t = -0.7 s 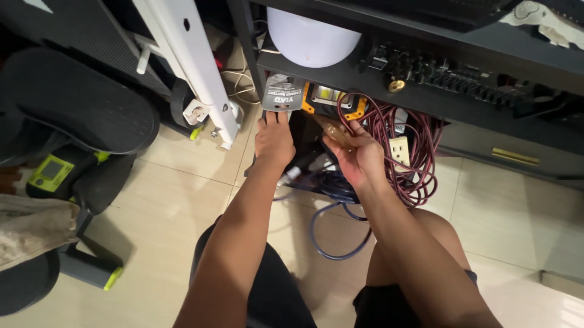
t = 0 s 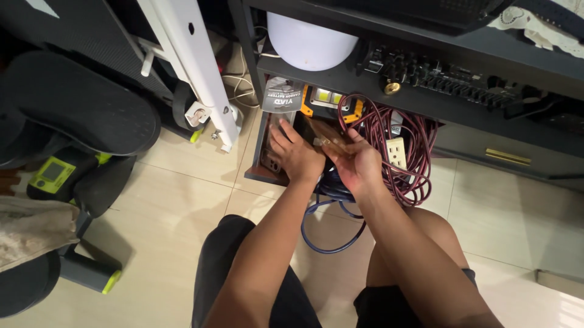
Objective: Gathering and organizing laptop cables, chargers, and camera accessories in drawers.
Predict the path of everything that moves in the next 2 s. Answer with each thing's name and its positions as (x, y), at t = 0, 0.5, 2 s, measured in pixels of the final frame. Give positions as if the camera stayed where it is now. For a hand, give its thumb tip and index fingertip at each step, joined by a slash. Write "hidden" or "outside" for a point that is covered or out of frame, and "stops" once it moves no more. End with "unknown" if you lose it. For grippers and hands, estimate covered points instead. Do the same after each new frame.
left hand: (317, 144)/(278, 120) (289, 120)/(289, 100) (307, 165)/(298, 127)

